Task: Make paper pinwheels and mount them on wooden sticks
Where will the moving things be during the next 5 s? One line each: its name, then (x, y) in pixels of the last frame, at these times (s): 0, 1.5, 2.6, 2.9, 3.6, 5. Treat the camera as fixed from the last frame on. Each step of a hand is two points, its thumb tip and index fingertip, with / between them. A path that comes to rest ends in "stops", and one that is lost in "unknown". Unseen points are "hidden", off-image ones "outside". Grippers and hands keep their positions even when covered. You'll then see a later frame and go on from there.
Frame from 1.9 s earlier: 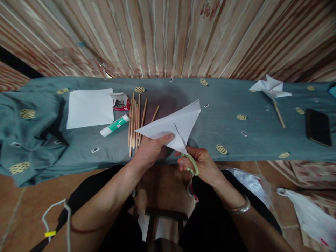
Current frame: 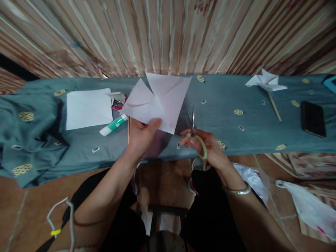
white paper square with diagonal slits: (159, 102) (160, 104) (164, 108) (163, 109) (168, 113) (170, 119)
green-handled scissors: (194, 134) (180, 146) (179, 146) (179, 145) (181, 144) (183, 145)
left hand: (164, 121)/(158, 115) (163, 123)/(160, 122) (165, 125)/(162, 121) (165, 125)/(161, 121) (170, 131)/(166, 125) (173, 135)/(168, 126)
right hand: (183, 140)/(182, 138) (171, 155)/(172, 154) (169, 157)/(172, 152) (169, 156)/(173, 152) (171, 157)/(171, 151) (171, 157)/(175, 153)

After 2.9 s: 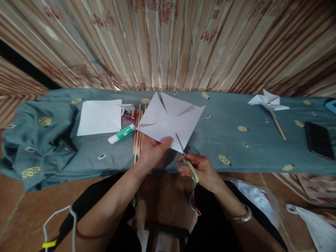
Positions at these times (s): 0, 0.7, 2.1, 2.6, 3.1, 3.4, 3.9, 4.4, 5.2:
white paper square with diagonal slits: (171, 121) (175, 125) (176, 131) (177, 127) (184, 136) stops
green-handled scissors: (185, 158) (187, 158) (188, 158) (221, 149) (229, 131) (224, 131) (229, 135) stops
left hand: (172, 138)/(169, 133) (177, 143)/(173, 137) (180, 148)/(174, 139) (183, 144)/(177, 135) (198, 168)/(194, 170) (185, 158)/(190, 148) (179, 164)/(182, 153) (164, 155)/(169, 147) (125, 139)/(130, 135)
right hand: (175, 169)/(178, 164) (177, 170)/(176, 163) (178, 170)/(180, 166) (215, 155)/(222, 147) (228, 140)/(239, 130) (223, 135)/(226, 126) (186, 139)/(184, 130) (187, 134)/(187, 123) (149, 136)/(145, 129)

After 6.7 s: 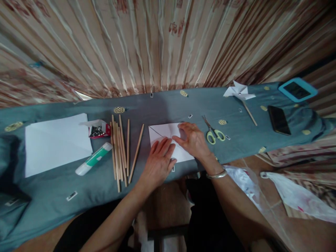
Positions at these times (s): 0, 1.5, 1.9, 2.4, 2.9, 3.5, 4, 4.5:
green and white glue stick: (97, 157) (97, 157) (97, 157) (97, 157) (97, 159) (143, 164) (187, 140) (193, 136)
white glue stick cap: (82, 169) (82, 169) (82, 169) (82, 169) (102, 171) (128, 174) (104, 163) (104, 164)
left hand: (175, 159)/(175, 146) (165, 149)/(165, 138) (154, 147)/(160, 138) (156, 174)/(160, 168) (99, 166)/(96, 155) (134, 174)/(138, 166) (115, 163)/(115, 154) (112, 160)/(114, 148)
right hand: (174, 136)/(176, 127) (190, 152)/(190, 137) (187, 150)/(186, 137) (173, 162)/(162, 156) (166, 158)/(160, 150) (141, 172)/(142, 151) (190, 134)/(187, 134) (198, 130)/(193, 131)

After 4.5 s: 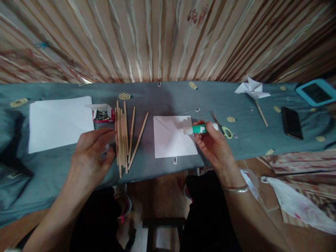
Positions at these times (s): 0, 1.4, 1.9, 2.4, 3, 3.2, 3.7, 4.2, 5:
green and white glue stick: (200, 129) (184, 127) (184, 129) (184, 130) (190, 126) (193, 124) (179, 131) (182, 130) (171, 137)
left hand: (113, 145)/(116, 133) (177, 150)/(180, 139) (177, 151)/(180, 139) (177, 151)/(180, 140) (177, 151)/(180, 139) (177, 151)/(180, 139) (174, 142)/(173, 130) (174, 139)/(171, 128) (164, 137)/(162, 128)
right hand: (206, 122)/(201, 123) (183, 124)/(183, 123) (175, 134)/(177, 129) (175, 134)/(175, 130) (180, 130)/(180, 127) (186, 125)/(185, 125) (188, 123)/(173, 130) (196, 119)/(176, 126) (175, 145)/(176, 137)

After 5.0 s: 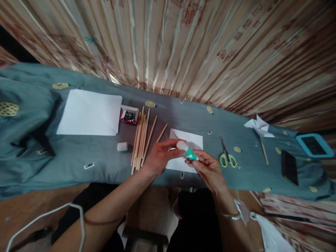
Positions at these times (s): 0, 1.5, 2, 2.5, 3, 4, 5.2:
green and white glue stick: (190, 153) (189, 160) (195, 153) (208, 152) (208, 150) (197, 146) (196, 147)
left hand: (187, 152)/(185, 144) (189, 154)/(189, 151) (191, 153)/(188, 146) (191, 154)/(191, 148) (185, 166)/(192, 157) stops
right hand: (191, 162)/(192, 153) (195, 168)/(188, 167) (201, 158)/(200, 152) (214, 156)/(213, 151) (205, 152)/(208, 147) (191, 149)/(193, 145) (189, 151)/(191, 146)

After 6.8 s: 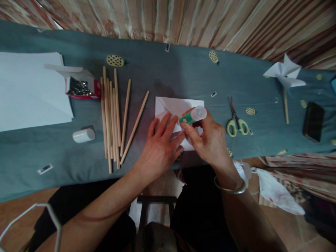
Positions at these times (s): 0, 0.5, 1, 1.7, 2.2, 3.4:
green and white glue stick: (191, 117) (200, 119) (208, 129) (143, 157) (122, 142) (117, 160)
white glue stick cap: (83, 136) (83, 136) (83, 136) (83, 136) (86, 136) (82, 164)
left hand: (181, 147)/(186, 132) (181, 147)/(187, 133) (183, 151)/(183, 129) (143, 174)/(144, 149) (91, 145)/(90, 128) (86, 181)/(91, 153)
right hand: (183, 124)/(185, 117) (195, 122)/(196, 119) (217, 124)/(208, 125) (150, 166)/(147, 149) (120, 154)/(129, 137) (114, 172)/(120, 155)

